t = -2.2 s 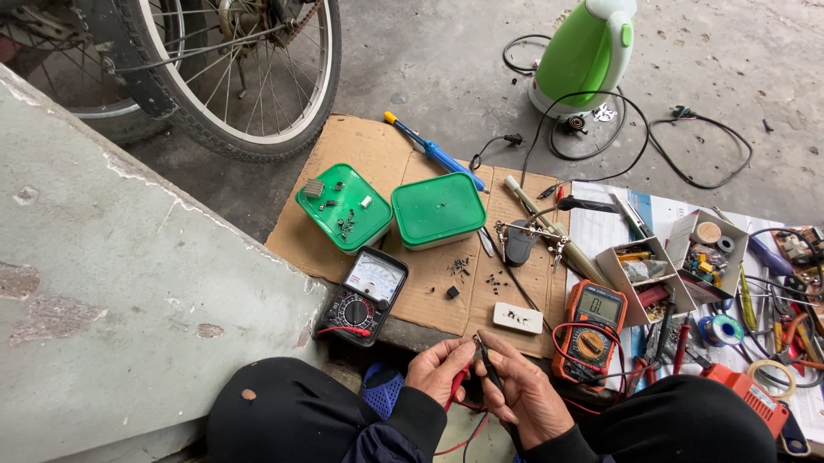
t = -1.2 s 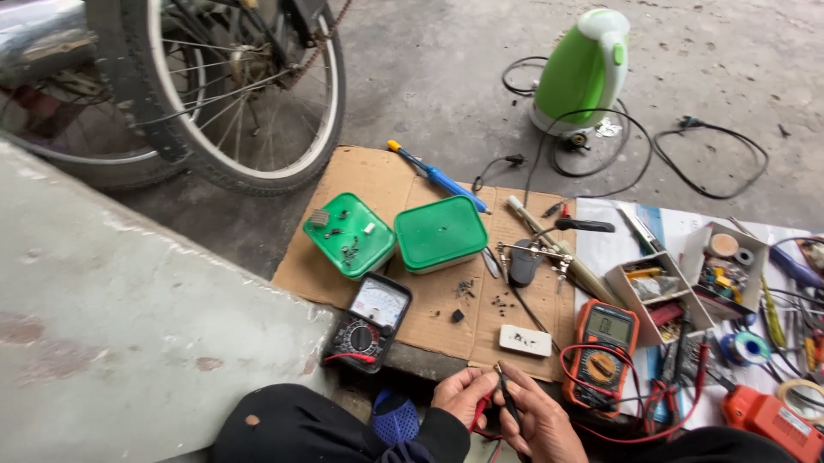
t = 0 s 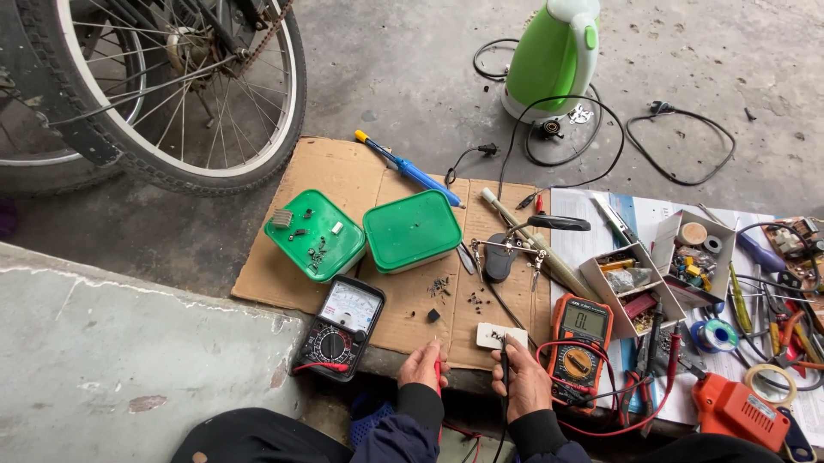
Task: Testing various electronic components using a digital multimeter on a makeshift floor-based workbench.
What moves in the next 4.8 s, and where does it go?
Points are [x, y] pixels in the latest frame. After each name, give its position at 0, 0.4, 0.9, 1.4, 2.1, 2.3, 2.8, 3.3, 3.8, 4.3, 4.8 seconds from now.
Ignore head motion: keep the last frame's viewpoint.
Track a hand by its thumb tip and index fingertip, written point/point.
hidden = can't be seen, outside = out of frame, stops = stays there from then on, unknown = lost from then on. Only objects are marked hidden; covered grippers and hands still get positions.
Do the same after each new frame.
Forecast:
red test probe of the analog multimeter: [438, 373] [440, 366] hidden hidden [425, 351] [428, 394] [431, 413] [432, 416] [431, 418] [432, 416] [425, 410]
black test probe of the analog multimeter: [505, 367] [491, 355] hidden hidden [451, 312] [466, 366] [471, 387] [468, 392] [470, 392] [469, 391] [464, 399]
tiny black electronic component: [418, 224] [418, 224] [418, 224] [418, 218] [431, 272] [436, 292] [450, 355] [449, 359] [450, 357] [450, 358] [445, 361]
left hand: [434, 342]/[442, 348] [428, 343]/[438, 348] [443, 353]/[451, 354] [465, 350]/[469, 353] [414, 319]/[435, 318] [425, 350]/[446, 340] [431, 370]/[443, 356] [434, 372]/[443, 359] [438, 375]/[443, 360] [437, 374]/[443, 359] [433, 370]/[435, 363]
right hand: [513, 349]/[507, 333] [499, 341]/[488, 328] [427, 231]/[427, 218] [424, 224]/[420, 218] [454, 298]/[440, 281] [473, 357]/[447, 334] [479, 378]/[461, 352] [474, 384]/[454, 357] [479, 384]/[458, 356] [475, 382]/[457, 357] [467, 386]/[449, 361]

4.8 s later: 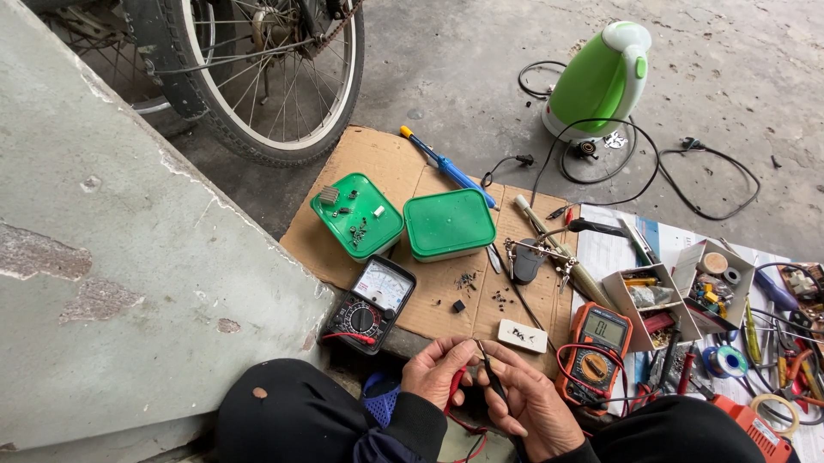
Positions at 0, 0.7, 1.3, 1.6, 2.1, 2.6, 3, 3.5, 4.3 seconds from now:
red test probe of the analog multimeter: [455, 383] [454, 383] [452, 375] [450, 370] [447, 363] [446, 361] [444, 364] [447, 368] hidden
black test probe of the analog multimeter: [493, 377] [492, 378] [492, 384] [495, 389] [496, 383] [498, 384] [493, 394] [491, 382] [510, 387]
right hand: [500, 364]/[480, 342] [498, 365]/[483, 341] [490, 369]/[485, 341] [491, 369]/[482, 344] [501, 366]/[483, 339] [505, 365]/[484, 348] [492, 376]/[484, 342] [491, 376]/[481, 348] [509, 364]/[499, 344]

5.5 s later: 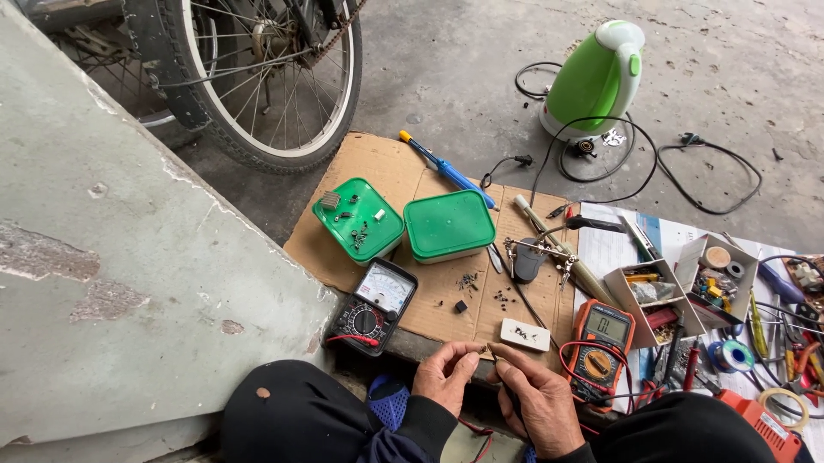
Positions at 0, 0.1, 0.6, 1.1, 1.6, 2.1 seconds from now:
black test probe of the analog multimeter: [507, 388] [507, 388] [507, 384] [520, 352] [520, 353] hidden
tiny black electronic component: [487, 347] [486, 347] [486, 347] [517, 325] [518, 327] hidden
right hand: [505, 367]/[498, 346] [505, 367]/[497, 346] [503, 365]/[494, 346] [525, 336]/[519, 322] [526, 337]/[520, 325] [512, 344]/[509, 337]

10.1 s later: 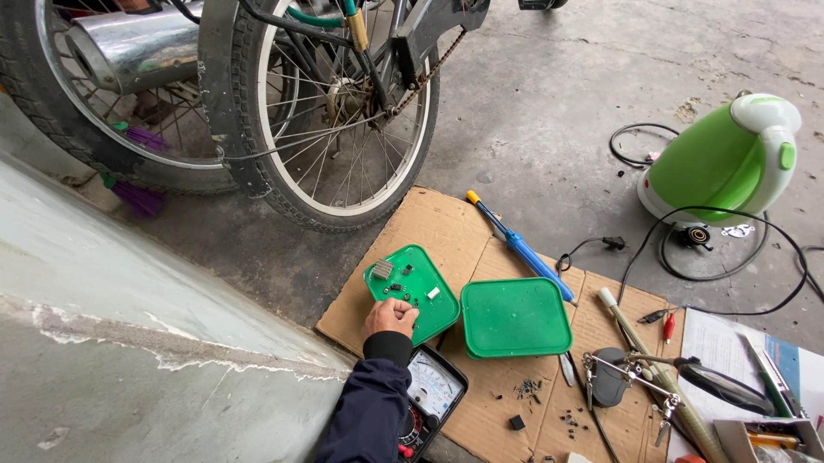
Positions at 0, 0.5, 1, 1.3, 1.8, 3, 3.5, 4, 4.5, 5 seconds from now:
red test probe of the analog multimeter: hidden hidden outside outside [489, 446] [482, 441] stops
small electronic component with wire leads: hidden [402, 308] [490, 412] [499, 426] [490, 417] hidden outside outside outside outside
left hand: [413, 314]/[406, 316] [409, 310]/[403, 311] [484, 419]/[481, 416] [497, 430]/[493, 427] [493, 420]/[490, 414] outside outside outside outside outside

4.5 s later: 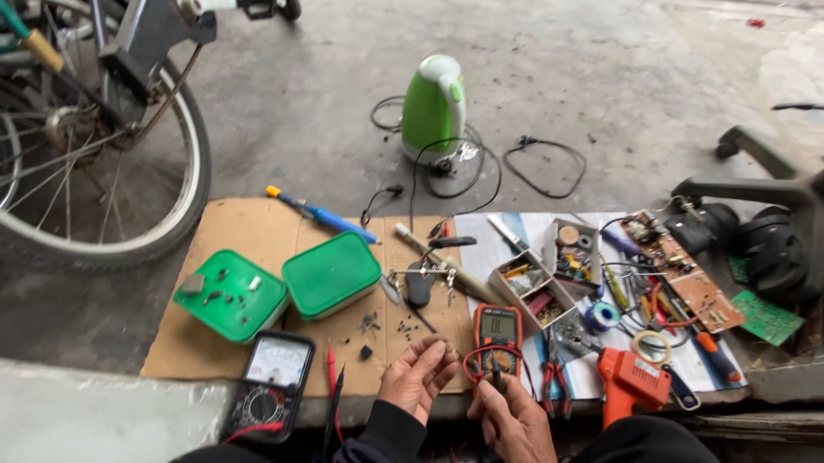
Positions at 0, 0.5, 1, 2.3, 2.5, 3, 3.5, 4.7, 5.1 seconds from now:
red test probe of the digital multimeter: [484, 382] [445, 386] [440, 395] [439, 399] [439, 399] [438, 399] [434, 401] [431, 409] [435, 412]
black test probe of the digital multimeter: [497, 377] [467, 389] [460, 392] [459, 397] [459, 397] [457, 398] [453, 400] [457, 412] [452, 421]
small electronic component with wire leads: [445, 342] [423, 364] [421, 367] [426, 372] [422, 371] [424, 373] [420, 373] stops
left hand: [435, 350]/[438, 342] [412, 375]/[414, 362] [412, 376]/[410, 369] [422, 382]/[420, 368] [416, 381]/[416, 370] [420, 383]/[419, 374] [418, 382]/[416, 371] [411, 388]/[405, 368] [415, 385]/[412, 367]
right hand: [489, 387]/[477, 383] [460, 403]/[450, 406] [455, 409]/[446, 411] [451, 410]/[443, 417] [451, 410]/[443, 414] [449, 410]/[443, 415] [446, 410]/[439, 422] [448, 421]/[438, 417] [447, 435]/[439, 425]

